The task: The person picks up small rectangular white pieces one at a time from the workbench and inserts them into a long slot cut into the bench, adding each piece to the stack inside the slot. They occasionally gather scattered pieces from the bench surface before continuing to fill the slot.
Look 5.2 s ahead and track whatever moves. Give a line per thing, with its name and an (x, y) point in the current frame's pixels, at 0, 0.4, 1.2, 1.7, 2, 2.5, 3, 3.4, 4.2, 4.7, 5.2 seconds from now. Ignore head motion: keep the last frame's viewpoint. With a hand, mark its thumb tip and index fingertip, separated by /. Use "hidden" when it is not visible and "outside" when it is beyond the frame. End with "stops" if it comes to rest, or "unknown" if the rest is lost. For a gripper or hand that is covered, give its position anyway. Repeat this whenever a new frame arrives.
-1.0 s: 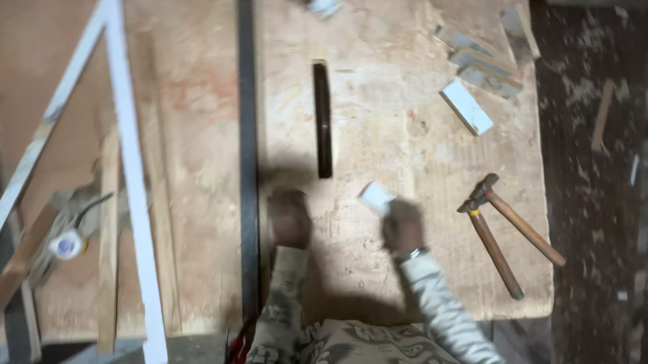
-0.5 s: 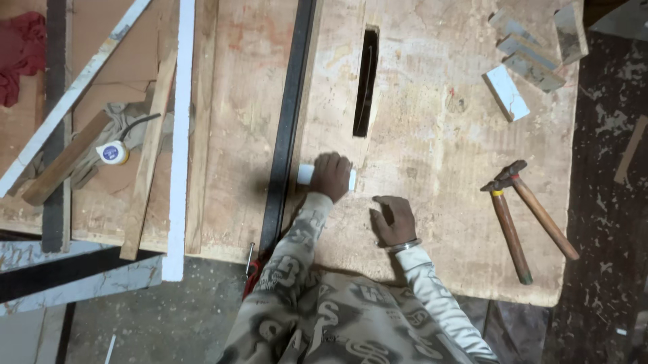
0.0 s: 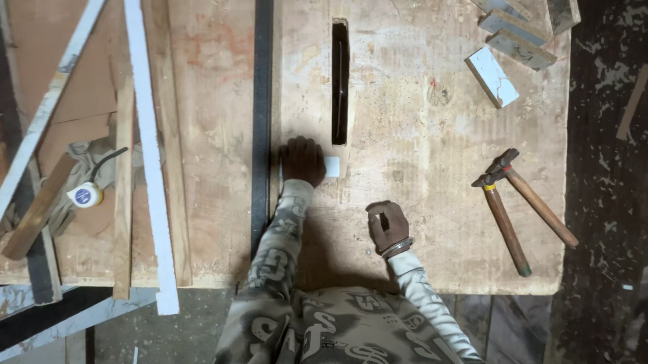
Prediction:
small white rectangular block: (310, 167) (310, 135) (308, 82) outside outside hidden hidden hidden hidden hidden hidden
white marbled rectangular block: (493, 77) (493, 77) (493, 77) (493, 77) (457, 115) (305, 186) (313, 155) (312, 126) (309, 26) outside hidden
narrow white-faced wooden block: (521, 50) (521, 50) (521, 50) (521, 50) (521, 50) (521, 50) (521, 50) (521, 50) (521, 50) (495, 85) (359, 177)
left hand: (317, 147)/(311, 149) (316, 120)/(308, 119) (317, 69)/(308, 73) outside (305, 114)/(305, 116) (328, 174)/(322, 172) (321, 139)/(315, 138) (317, 112)/(310, 111) (314, 10)/(309, 6) (290, 52)/(292, 51) (344, 193)/(343, 179)
right hand: (372, 214)/(372, 212) (375, 222)/(374, 221) (378, 227)/(377, 229) (472, 125)/(497, 109) (460, 154)/(476, 129) (328, 195)/(330, 172) (360, 195)/(368, 179) (370, 201)/(376, 188) (424, 158)/(431, 146) (492, 119)/(513, 92) (370, 203)/(365, 198)

